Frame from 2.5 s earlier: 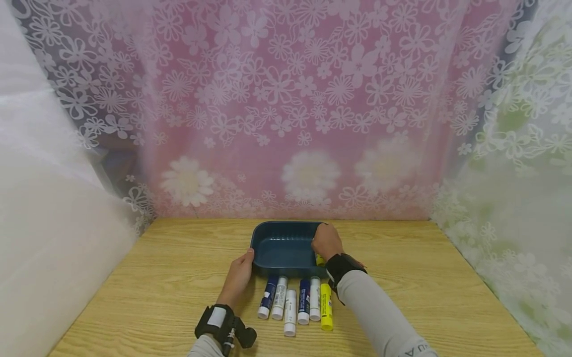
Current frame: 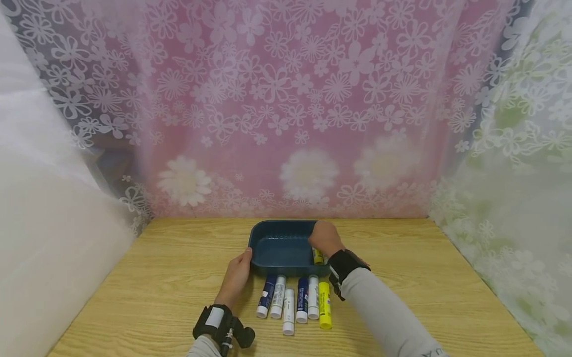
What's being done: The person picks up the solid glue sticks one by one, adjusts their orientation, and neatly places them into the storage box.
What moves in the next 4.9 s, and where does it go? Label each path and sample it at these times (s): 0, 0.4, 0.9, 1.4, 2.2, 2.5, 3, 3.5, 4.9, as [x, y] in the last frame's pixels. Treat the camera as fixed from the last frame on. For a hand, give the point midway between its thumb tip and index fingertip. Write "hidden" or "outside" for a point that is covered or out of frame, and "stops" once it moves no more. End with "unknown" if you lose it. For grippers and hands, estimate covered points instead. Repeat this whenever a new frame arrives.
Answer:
right hand: [319, 240] [324, 238] [321, 232] [320, 229] [327, 261] [329, 274] [329, 288] [329, 295] [330, 284]

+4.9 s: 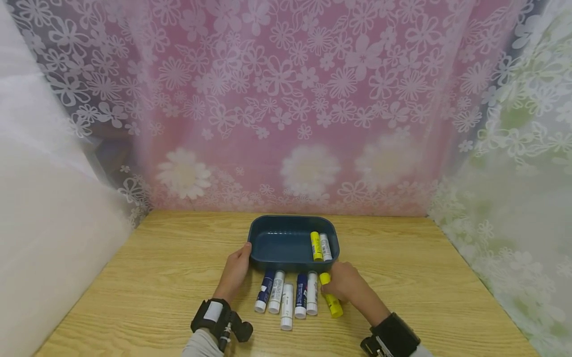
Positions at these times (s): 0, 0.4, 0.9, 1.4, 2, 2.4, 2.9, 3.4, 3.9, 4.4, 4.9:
yellow glue stick: [331, 296] [332, 295] [332, 295] [332, 295] [334, 296] [335, 296] [335, 296] [335, 296] [335, 292] [334, 288] [332, 283]

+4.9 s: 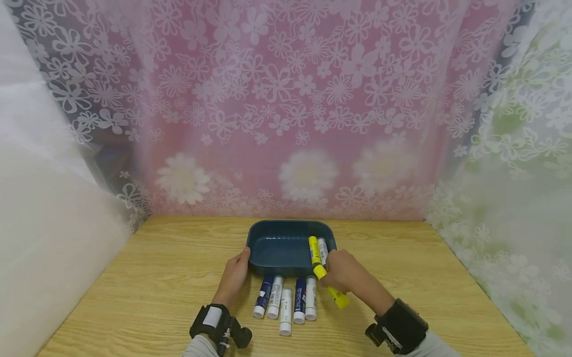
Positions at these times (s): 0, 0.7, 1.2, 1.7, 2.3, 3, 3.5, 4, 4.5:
yellow glue stick: [331, 288] [328, 279] [326, 275] [324, 264] [323, 255] [322, 243] [317, 236] [314, 238] [311, 240]
right hand: [329, 284] [327, 273] [325, 268] [322, 259] [321, 249] [321, 239] [314, 227] stops

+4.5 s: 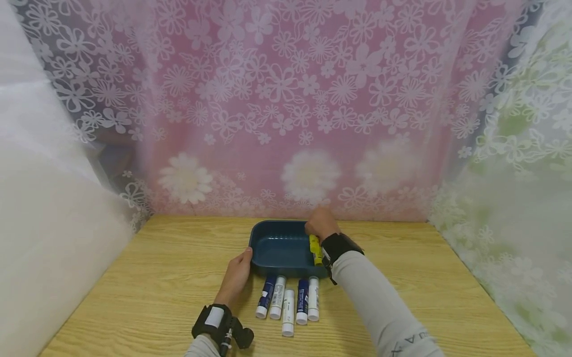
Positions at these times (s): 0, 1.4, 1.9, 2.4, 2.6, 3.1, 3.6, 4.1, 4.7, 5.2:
yellow glue stick: [314, 241] [311, 251] stops
right hand: [318, 228] [313, 241] [312, 240] [312, 237] [311, 238] stops

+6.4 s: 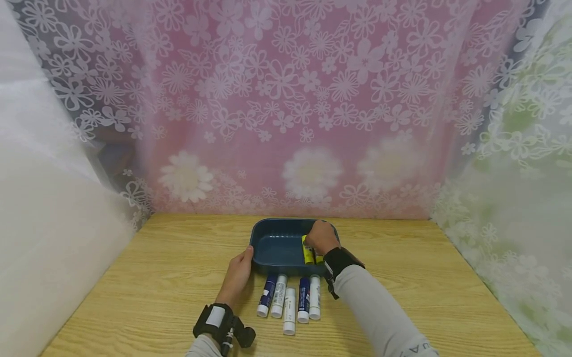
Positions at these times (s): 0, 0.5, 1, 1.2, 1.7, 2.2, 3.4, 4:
right hand: [312, 242] [307, 242] [303, 239] [302, 238] [305, 238] [307, 232] [313, 273] [318, 284]

